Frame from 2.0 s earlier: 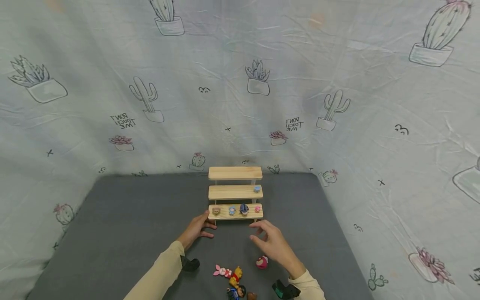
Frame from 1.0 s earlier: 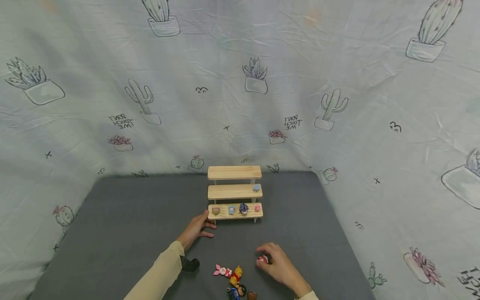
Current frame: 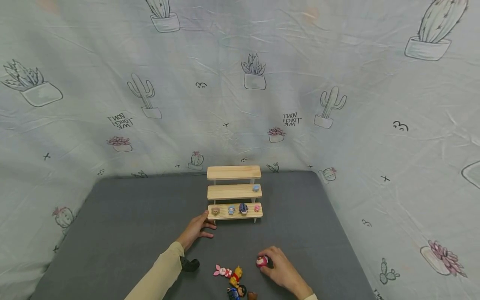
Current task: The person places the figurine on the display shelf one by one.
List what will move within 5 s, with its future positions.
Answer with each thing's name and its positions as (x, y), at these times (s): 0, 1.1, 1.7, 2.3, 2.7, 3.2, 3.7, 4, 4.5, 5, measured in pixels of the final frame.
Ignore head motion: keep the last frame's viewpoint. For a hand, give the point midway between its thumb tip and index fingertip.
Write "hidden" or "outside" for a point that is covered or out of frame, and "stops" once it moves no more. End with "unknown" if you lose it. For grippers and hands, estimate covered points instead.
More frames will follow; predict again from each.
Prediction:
dark pink bear figurine: (262, 262) (266, 258) (263, 259) (266, 247) (266, 242) (263, 230) (261, 214) (259, 210) (256, 197) (252, 190)
right hand: (256, 267) (260, 262) (256, 262) (259, 247) (260, 243) (260, 231) (259, 216) (257, 210) (254, 197) (250, 188)

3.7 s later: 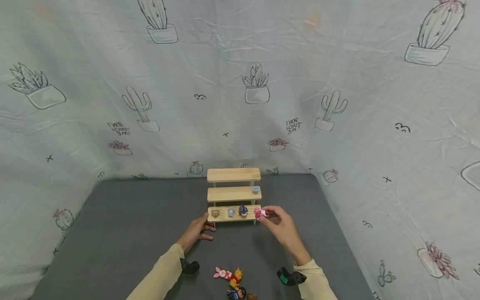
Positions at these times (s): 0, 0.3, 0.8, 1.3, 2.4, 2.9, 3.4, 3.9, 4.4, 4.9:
dark pink bear figurine: (260, 214) (258, 210) (255, 197) (252, 190) (241, 174) (242, 177) (238, 185) (239, 182) (239, 183) (241, 186)
left hand: (208, 220) (208, 220) (208, 220) (207, 220) (207, 215) (209, 213) stops
right hand: (258, 216) (256, 211) (254, 198) (250, 189) (239, 173) (237, 177) (234, 185) (235, 184) (235, 183) (237, 187)

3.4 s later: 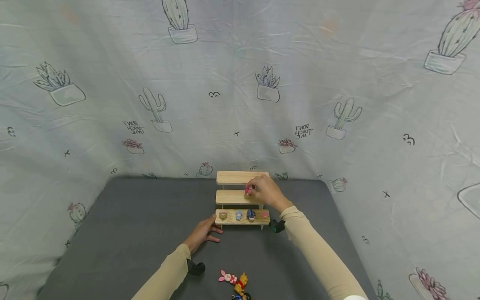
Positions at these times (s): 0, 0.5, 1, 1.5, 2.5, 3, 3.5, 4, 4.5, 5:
right hand: (245, 191) (245, 190) (245, 190) (247, 194) (251, 181) (251, 192) (252, 207) (249, 220) (247, 230) (248, 235)

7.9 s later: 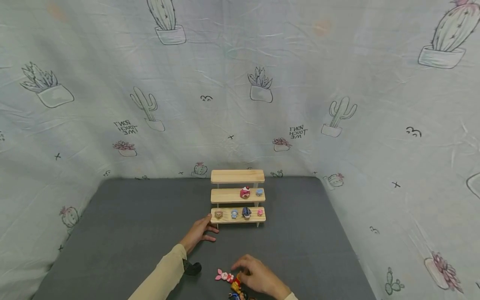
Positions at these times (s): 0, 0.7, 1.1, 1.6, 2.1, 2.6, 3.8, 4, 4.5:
yellow Winnie the Pooh figurine: (238, 281) (238, 280) (237, 280) (239, 278) (243, 271) (243, 265) (247, 250) (247, 247) (249, 239)
right hand: (232, 277) (232, 281) (232, 283) (235, 281) (239, 276) (240, 267) (242, 246) (243, 244) (243, 237)

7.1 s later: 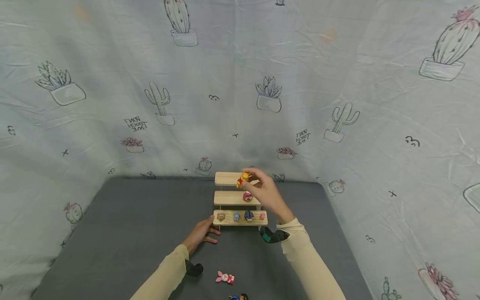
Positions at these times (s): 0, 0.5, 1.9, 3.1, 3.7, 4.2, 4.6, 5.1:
yellow Winnie the Pooh figurine: (243, 180) (239, 175) (234, 193) (234, 198) (235, 199) (240, 202) stops
left hand: (214, 221) (215, 220) (215, 229) (215, 228) (216, 228) (217, 231) stops
right hand: (239, 177) (236, 174) (231, 193) (231, 197) (231, 199) (231, 196) (235, 201) (242, 223)

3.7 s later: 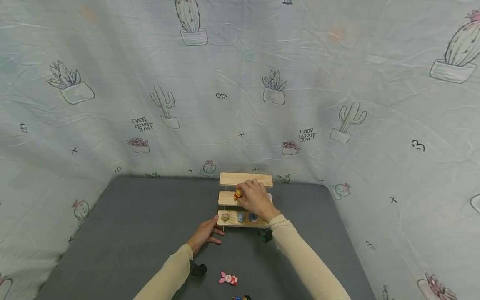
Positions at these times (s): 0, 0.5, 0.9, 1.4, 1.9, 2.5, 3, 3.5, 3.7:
right hand: (234, 195) (233, 191) (235, 196) (241, 217) (241, 230) (240, 238) (235, 254) (232, 268) (231, 273)

